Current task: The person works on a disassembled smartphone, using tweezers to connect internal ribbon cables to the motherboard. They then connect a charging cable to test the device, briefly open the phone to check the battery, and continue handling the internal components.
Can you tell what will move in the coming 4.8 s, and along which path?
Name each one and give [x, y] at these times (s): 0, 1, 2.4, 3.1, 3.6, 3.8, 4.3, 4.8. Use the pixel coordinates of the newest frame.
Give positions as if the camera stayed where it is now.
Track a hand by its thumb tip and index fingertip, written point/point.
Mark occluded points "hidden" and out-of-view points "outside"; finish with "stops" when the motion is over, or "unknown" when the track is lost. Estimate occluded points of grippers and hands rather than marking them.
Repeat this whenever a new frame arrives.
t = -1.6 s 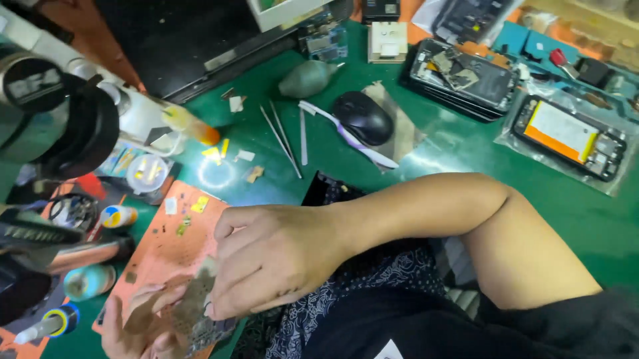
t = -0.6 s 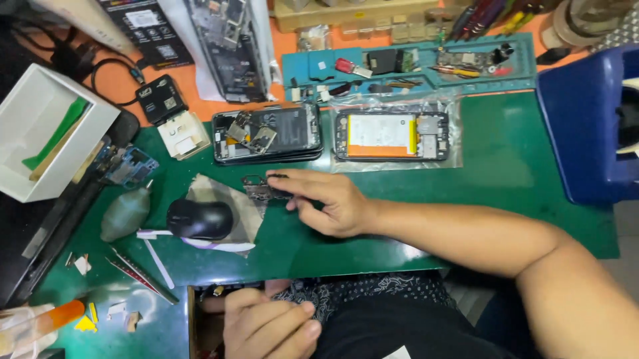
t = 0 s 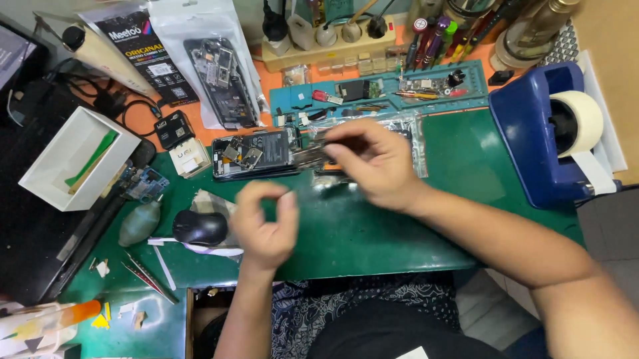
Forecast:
phone motherboard: [312, 156] [404, 131] [403, 151] [405, 153] [401, 154] [398, 157] [383, 133] [388, 133]
open phone with white and orange battery: [364, 148] [353, 156] [358, 166] [358, 162] [360, 162] [359, 162] [300, 159] [346, 220]
left hand: [286, 203]/[278, 195] [376, 175]/[348, 134] [380, 167]/[345, 139] [378, 164]/[342, 136] [374, 160]/[344, 135] [373, 158]/[345, 134] [320, 170]/[288, 121] [357, 247]/[333, 187]
right hand: [333, 148]/[330, 133] [437, 126]/[442, 99] [416, 152]/[407, 151] [408, 156]/[407, 153] [406, 155]/[403, 152] [403, 156]/[404, 150] [390, 141]/[392, 121] [387, 132]/[389, 116]

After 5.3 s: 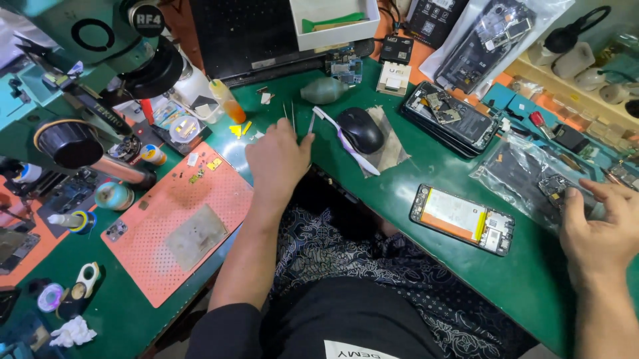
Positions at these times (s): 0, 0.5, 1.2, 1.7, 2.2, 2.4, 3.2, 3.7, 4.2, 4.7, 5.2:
metal tweezers: [290, 125] [318, 150] [544, 266] [538, 260] [509, 260] stops
left hand: [314, 134]/[293, 141] [324, 173]/[313, 188] [484, 238]/[480, 197] [470, 227]/[476, 193] [470, 228]/[469, 194] stops
right hand: [576, 189]/[585, 181] [551, 203]/[565, 195] [528, 238]/[532, 211] [522, 237]/[525, 218] [494, 234]/[496, 221] stops

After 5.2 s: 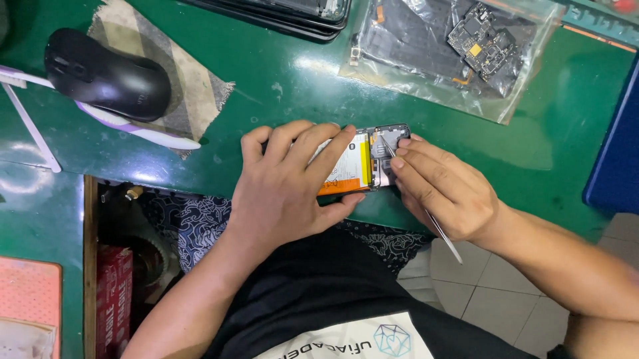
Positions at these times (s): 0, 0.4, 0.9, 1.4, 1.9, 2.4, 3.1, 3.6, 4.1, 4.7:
metal tweezers: [422, 199] [421, 199] [431, 208] [427, 201] [428, 204] [426, 203] [428, 205] [446, 219] [500, 273] [480, 231]
left hand: [365, 189]/[348, 132] [367, 190]/[350, 132] [366, 194]/[351, 135] [368, 190]/[352, 132] [366, 194]/[350, 133] [367, 192]/[350, 134] [367, 192]/[351, 135] [370, 198]/[357, 137] [403, 202]/[400, 206] [288, 120]/[322, 94]
right hand: [398, 182]/[397, 164] [397, 179]/[397, 161] [405, 189]/[402, 167] [403, 184]/[401, 162] [404, 186]/[401, 164] [399, 183]/[398, 163] [403, 182]/[402, 161] [412, 188]/[411, 166] [440, 251]/[422, 234] [432, 202]/[427, 182]

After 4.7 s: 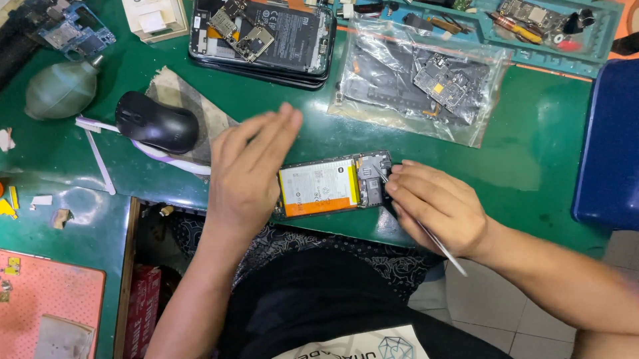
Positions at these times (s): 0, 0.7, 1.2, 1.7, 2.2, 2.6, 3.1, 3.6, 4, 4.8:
phone motherboard: [442, 82] [442, 82] [442, 82] [442, 82] [442, 82] [442, 82] [445, 81] outside outside [459, 45]
open phone with white and orange battery: [333, 185] [333, 185] [333, 185] [333, 185] [333, 185] [340, 181] [334, 177] [329, 155] [421, 125] [422, 120]
metal tweezers: [419, 222] [391, 213] [392, 215] [395, 215] [443, 240] [552, 123] [575, 137] [606, 156] [606, 156] hidden
left hand: [276, 145]/[299, 125] [339, 206]/[329, 176] [335, 199]/[327, 177] [332, 196]/[330, 178] [347, 208]/[337, 148] [350, 225]/[337, 160] [346, 225]/[335, 178] [363, 187]/[352, 142] [456, 133]/[478, 111] [426, 89]/[463, 41]
right hand: [397, 208]/[390, 191] [382, 203]/[369, 183] [380, 202]/[369, 183] [380, 201]/[371, 184] [411, 200]/[404, 183] [540, 125]/[552, 119] [461, 115]/[488, 87] [475, 24]/[496, 6] unknown

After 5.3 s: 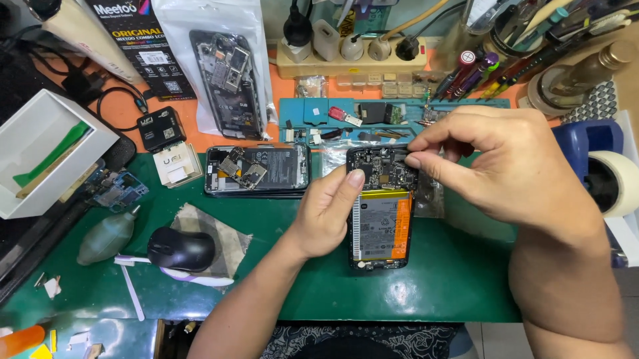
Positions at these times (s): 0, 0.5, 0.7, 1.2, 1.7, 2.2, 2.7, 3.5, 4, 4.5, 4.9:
phone motherboard: [382, 169] [379, 169] [377, 167] [365, 168] [365, 175] [357, 163] [323, 148] [333, 157] [346, 155] [359, 167] [335, 149]
open phone with white and orange battery: [381, 207] [380, 211] [378, 210] [368, 204] [365, 210] [361, 209] [333, 192] [338, 195] [348, 198] [357, 208] [344, 195]
left hand: [360, 179]/[346, 204] [354, 177]/[345, 204] [351, 177]/[346, 204] [349, 179]/[346, 201] [351, 181]/[343, 207] [305, 179]/[356, 124] [260, 176]/[341, 127] [279, 190]/[340, 125] [322, 174]/[333, 120] [336, 182]/[358, 133] [325, 166]/[334, 119]
right hand: [412, 157]/[417, 150] [407, 170]/[403, 134] [398, 171]/[392, 154] [387, 173]/[379, 152] [385, 165]/[380, 155] [387, 139]/[371, 116] [362, 163]/[367, 149] [349, 188]/[353, 181] [402, 136]/[390, 107] [369, 160]/[370, 149] [358, 149]/[352, 119]

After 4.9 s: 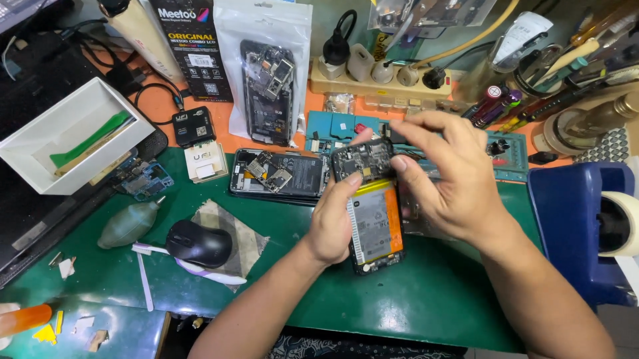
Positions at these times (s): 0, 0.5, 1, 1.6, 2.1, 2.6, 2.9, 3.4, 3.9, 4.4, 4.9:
phone motherboard: [364, 162] [340, 150] [336, 151] [326, 150] [326, 147] [313, 148] [308, 150] [314, 160] [319, 150] [341, 158] [359, 139]
open phone with white and orange battery: [370, 205] [351, 194] [347, 194] [340, 190] [338, 187] [330, 186] [326, 186] [328, 188] [335, 183] [357, 189] [385, 167]
left hand: [360, 176]/[370, 134] [338, 166]/[344, 124] [336, 168]/[344, 126] [326, 171]/[335, 121] [327, 167]/[335, 120] [303, 166]/[318, 116] [304, 171]/[313, 118] [312, 186]/[320, 127] [284, 165]/[319, 113] [310, 177]/[334, 121] [332, 162]/[349, 143]
right hand: [395, 162]/[392, 134] [364, 189]/[353, 168] [356, 196]/[347, 169] [361, 206]/[353, 168] [350, 201]/[342, 168] [354, 218]/[337, 175] [352, 217]/[344, 167] [347, 224]/[338, 172] [330, 241]/[339, 163] [338, 231]/[333, 181] [381, 201]/[354, 163]

